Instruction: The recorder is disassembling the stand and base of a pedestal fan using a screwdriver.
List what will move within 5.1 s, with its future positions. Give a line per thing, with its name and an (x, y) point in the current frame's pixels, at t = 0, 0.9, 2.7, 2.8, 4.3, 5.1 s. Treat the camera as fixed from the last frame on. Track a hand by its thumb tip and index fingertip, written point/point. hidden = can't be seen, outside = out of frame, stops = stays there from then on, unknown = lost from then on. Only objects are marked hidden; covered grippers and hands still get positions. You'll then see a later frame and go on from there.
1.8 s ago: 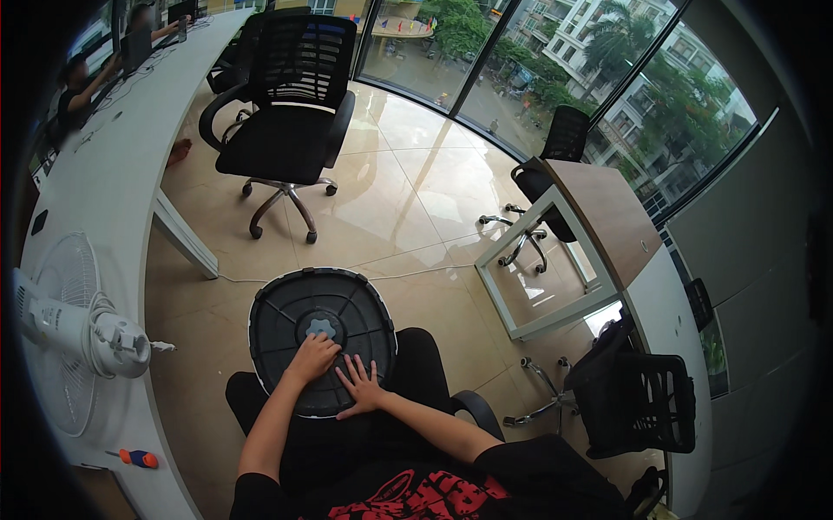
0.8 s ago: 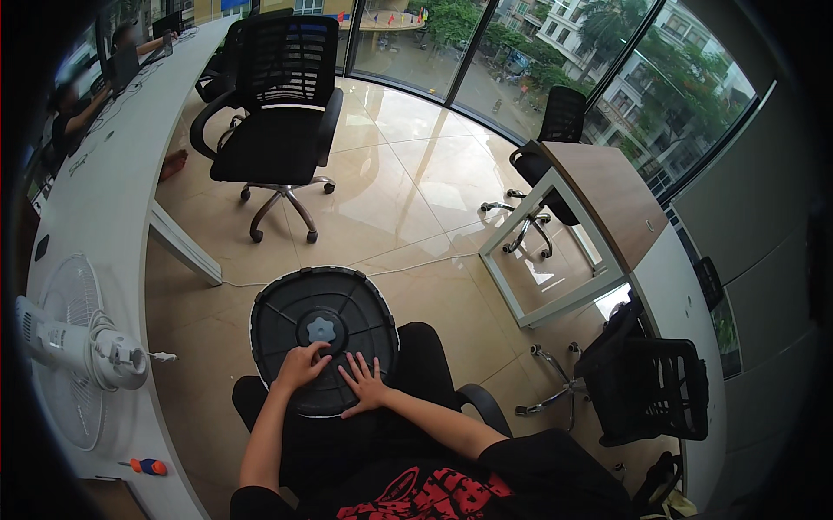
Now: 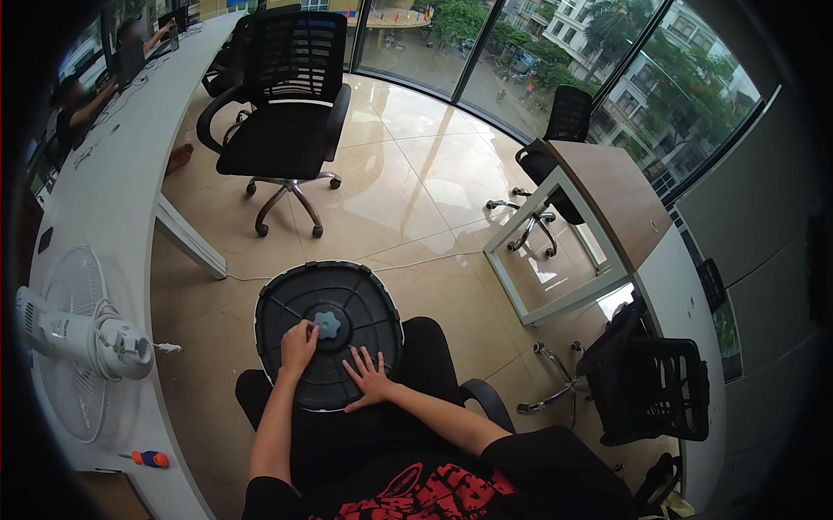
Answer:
left hand: (319, 330)/(311, 326) (315, 314)/(308, 322) (337, 369)/(305, 343) (337, 369)/(305, 344) unknown

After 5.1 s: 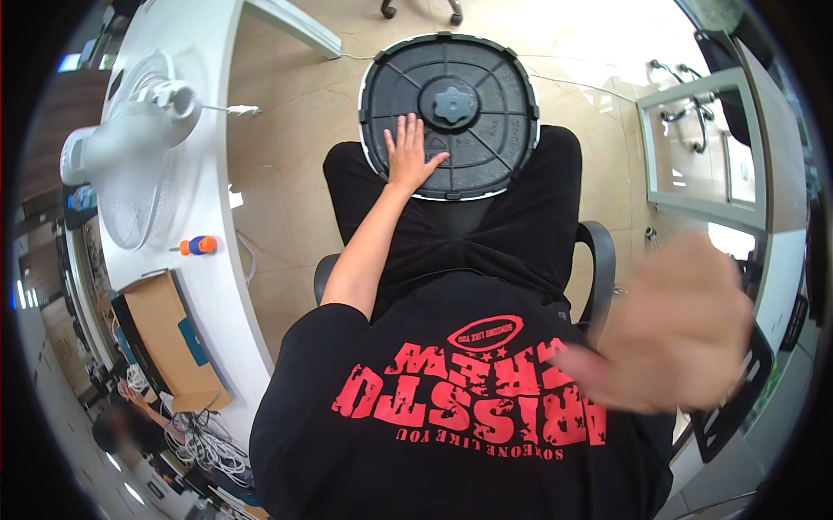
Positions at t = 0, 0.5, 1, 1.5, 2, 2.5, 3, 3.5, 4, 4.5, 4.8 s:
gray star-shaped locking knob: (453, 105) (453, 105) (453, 105) (450, 106) (455, 81) (212, 276) (210, 294) (205, 303) stops
round black fan base with white rim: (449, 114) (447, 114) (448, 114) (448, 111) (449, 108) (448, 108) (445, 108) (444, 111) (437, 111) (444, 113) (434, 126)
left hand: (447, 156)/(417, 119) (445, 156)/(416, 119) (445, 157)/(416, 120) (459, 134)/(439, 90) (473, 97)/(457, 64) (236, 260)/(203, 273) (222, 285)/(200, 303) (324, 205)/(305, 195) (364, 121)/(363, 135) (372, 122)/(372, 130) (352, 151)/(340, 158)
right hand: (562, 352)/(598, 371) (547, 484)/(576, 507) (511, 302)/(542, 297) (468, 210)/(463, 169) (468, 206)/(462, 164) (472, 201)/(464, 160) (471, 200)/(461, 161) (464, 209)/(455, 171) (469, 184)/(468, 154) (519, 101)/(530, 109) (528, 104)/(542, 118)

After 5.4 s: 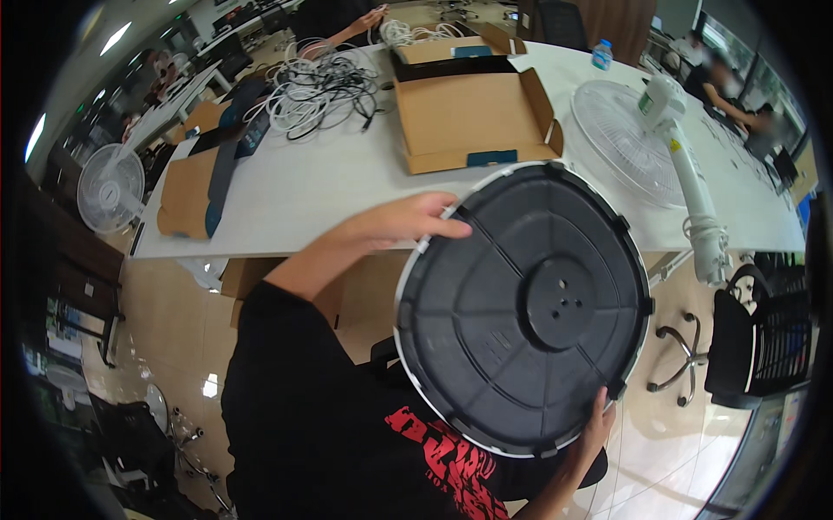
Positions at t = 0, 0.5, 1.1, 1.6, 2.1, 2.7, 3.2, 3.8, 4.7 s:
round black fan base with white rim: (531, 307) (350, 248) (318, 253) (307, 228) (270, 189) (267, 181) hidden hidden (316, 188)
white fan stand pole with round end: hidden (602, 373) (602, 373) (602, 373) (583, 384) (566, 394) (560, 391) (567, 390) (556, 345)
left hand: (472, 229)/(475, 219) (255, 208)/(277, 223) (234, 234)/(253, 247) (229, 216)/(240, 224) (220, 192)/(221, 206) (234, 180)/(232, 189) (340, 184)/(330, 179) (507, 366)/(518, 358) (554, 338)/(554, 341)
right hand: (604, 390)/(600, 387) (426, 289)/(439, 264) (369, 315)/(402, 239) (372, 281)/(400, 228) (567, 367)/(590, 353) (531, 388)/(533, 386) (520, 381)/(522, 377) (527, 378)/(529, 373) (573, 351)/(575, 351)

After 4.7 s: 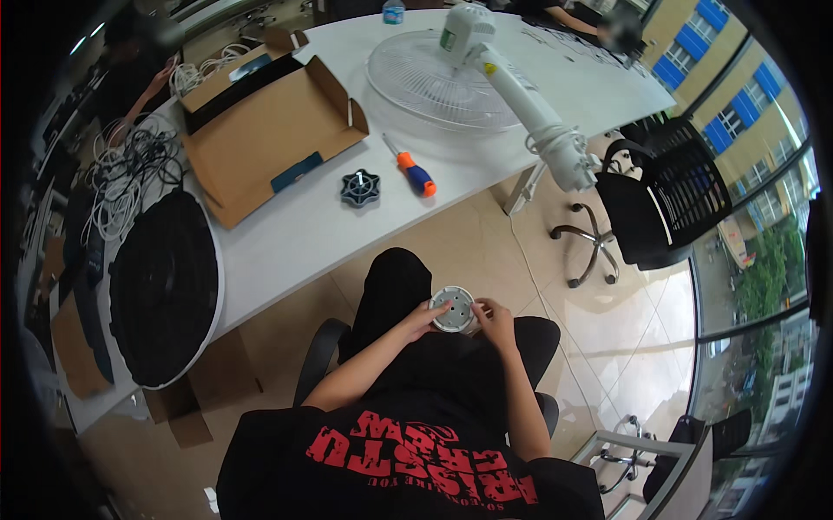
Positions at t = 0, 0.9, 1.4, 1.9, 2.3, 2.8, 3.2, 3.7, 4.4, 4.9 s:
white fan stand pole with round end: (452, 309) (368, 324) (348, 343) (354, 328) (360, 313) (383, 297) (407, 298) (426, 299) (438, 308) (422, 301)
orange and blue screwdriver: (415, 173) (460, 173) (348, 321) (354, 296) (380, 282) (411, 274) (439, 278) (460, 284) (459, 292) (456, 286)
left hand: (449, 301)/(451, 301) (366, 321)/(368, 313) (350, 334)/(345, 322) (352, 326)/(348, 314) (336, 340)/(327, 325) unknown
right hand: (473, 304)/(476, 302) (460, 183)/(475, 167) (336, 326)/(343, 313) (349, 313)/(357, 308) (362, 294)/(370, 285) (392, 283)/(402, 274) (418, 285)/(429, 278) (438, 287)/(451, 282) stops

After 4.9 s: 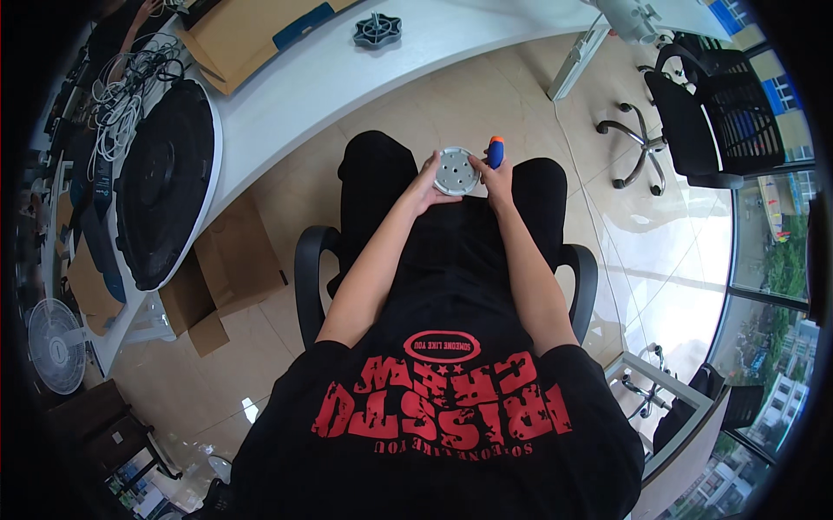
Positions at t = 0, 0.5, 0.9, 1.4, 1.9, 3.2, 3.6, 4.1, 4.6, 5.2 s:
white fan stand pole with round end: (456, 170) (461, 180) (471, 182) (475, 183) (472, 182) (468, 182) stops
orange and blue screwdriver: (495, 155) (528, 159) (516, 169) (521, 173) (516, 171) (496, 152) (489, 149) (485, 151) (485, 153) (479, 153)
left hand: (437, 151)/(448, 159) (458, 172)/(453, 170) (468, 174)/(464, 165) (473, 175)/(469, 168) (470, 174)/(466, 168) (464, 172)/(460, 167) (461, 172)/(458, 167) (461, 173)/(458, 167) (462, 172)/(457, 167) (456, 172)/(451, 167)
right hand: (468, 157)/(483, 152) (514, 145)/(516, 145) (509, 159)/(506, 163) (512, 163)/(513, 168) (504, 161)/(506, 168) (485, 154)/(507, 137) (482, 155)/(499, 134) (483, 148)/(489, 136) stops

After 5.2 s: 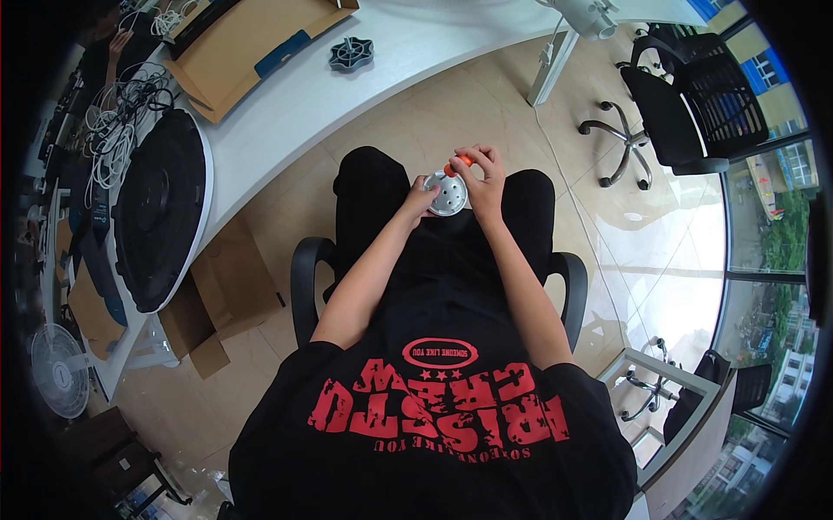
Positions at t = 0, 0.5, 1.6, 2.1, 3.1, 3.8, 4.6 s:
white fan stand pole with round end: (446, 194) (446, 193) (488, 205) (499, 212) (467, 199) (438, 193) (439, 194)
orange and blue screwdriver: (457, 164) (458, 162) (534, 185) (553, 199) (509, 177) (457, 157) (455, 159)
left hand: (440, 185)/(435, 180) (440, 184)/(434, 179) (488, 197)/(487, 190) (501, 203)/(501, 196) (467, 188)/(465, 180) (433, 184)/(427, 179) (433, 185)/(428, 180)
right hand: (456, 160)/(461, 150) (463, 155)/(465, 144) (537, 184)/(545, 173) (555, 196)/(562, 189) (506, 169)/(518, 159) (459, 154)/(462, 134) (462, 154)/(461, 141)

